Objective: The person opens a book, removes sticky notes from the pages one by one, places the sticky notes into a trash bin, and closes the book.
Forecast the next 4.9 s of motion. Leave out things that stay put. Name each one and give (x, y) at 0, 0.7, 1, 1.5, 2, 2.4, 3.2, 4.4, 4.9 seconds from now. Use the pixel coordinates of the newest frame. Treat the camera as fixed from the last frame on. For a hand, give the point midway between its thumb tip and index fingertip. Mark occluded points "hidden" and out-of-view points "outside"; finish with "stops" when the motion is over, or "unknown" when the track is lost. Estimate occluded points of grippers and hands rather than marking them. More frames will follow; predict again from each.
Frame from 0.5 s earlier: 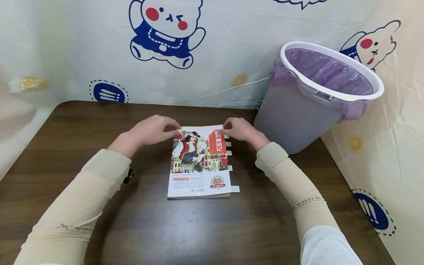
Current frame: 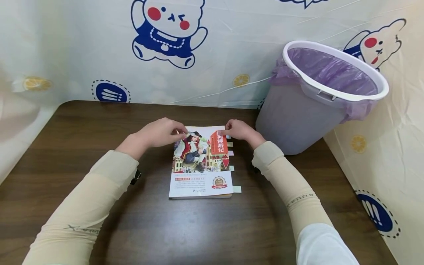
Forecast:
left hand: (180, 136) (180, 140) (184, 141) (190, 143) (200, 144) (214, 145) (217, 147) (210, 144) (200, 140)
right hand: (217, 132) (216, 132) (216, 131) (215, 126) (213, 121) (213, 118) (213, 117) (215, 127) (215, 132)

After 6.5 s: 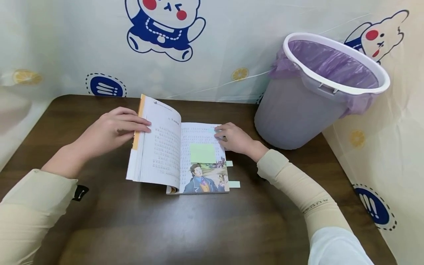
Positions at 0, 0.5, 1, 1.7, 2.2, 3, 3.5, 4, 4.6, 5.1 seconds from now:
green square sticky note: (203, 154) (203, 154) (203, 154) (203, 154) (203, 154) (203, 154) (203, 154) (199, 151) (202, 147) (202, 145)
left hand: (135, 134) (124, 136) (139, 147) (156, 149) (151, 156) (170, 158) (176, 167) (179, 169) stops
right hand: (210, 139) (201, 149) (197, 160) (199, 162) (199, 162) (199, 162) (199, 162) (200, 162) (204, 158) (206, 157)

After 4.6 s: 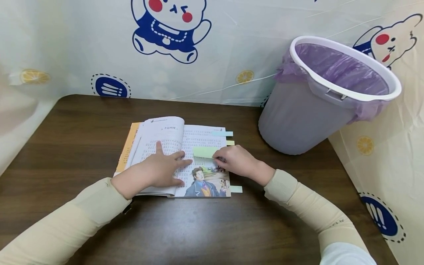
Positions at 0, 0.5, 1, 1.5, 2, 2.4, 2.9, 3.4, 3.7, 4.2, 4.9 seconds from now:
green square sticky note: (205, 152) (206, 151) (207, 151) (208, 149) (211, 147) (212, 146) (214, 144) (221, 141) (222, 140) (223, 136) (223, 128)
right hand: (207, 161) (209, 160) (211, 160) (214, 158) (215, 157) (217, 156) (220, 152) (228, 149) (227, 148) (227, 145) (228, 136)

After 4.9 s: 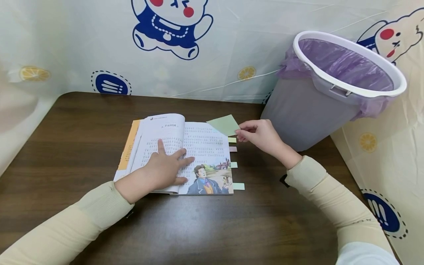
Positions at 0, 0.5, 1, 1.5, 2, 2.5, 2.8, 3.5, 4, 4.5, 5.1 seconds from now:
green square sticky note: (225, 125) (228, 118) (237, 108) (252, 92) (261, 83) (277, 70) (293, 62) (340, 39) (363, 39) (364, 48) hidden
right hand: (230, 134) (234, 130) (242, 120) (258, 107) (267, 99) (282, 87) (299, 79) (349, 54) (370, 56) (366, 62) (359, 63)

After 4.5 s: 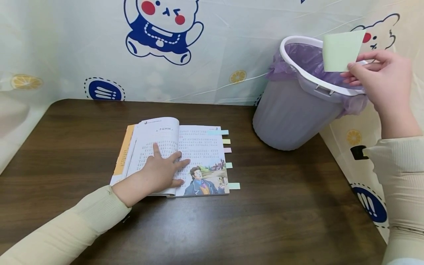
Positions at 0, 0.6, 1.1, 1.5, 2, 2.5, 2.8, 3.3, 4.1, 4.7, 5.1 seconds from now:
right hand: (344, 64) (339, 66) (338, 67) (343, 60) (340, 57) (328, 54) (304, 62) (258, 81) (216, 111) (214, 130) (212, 133)

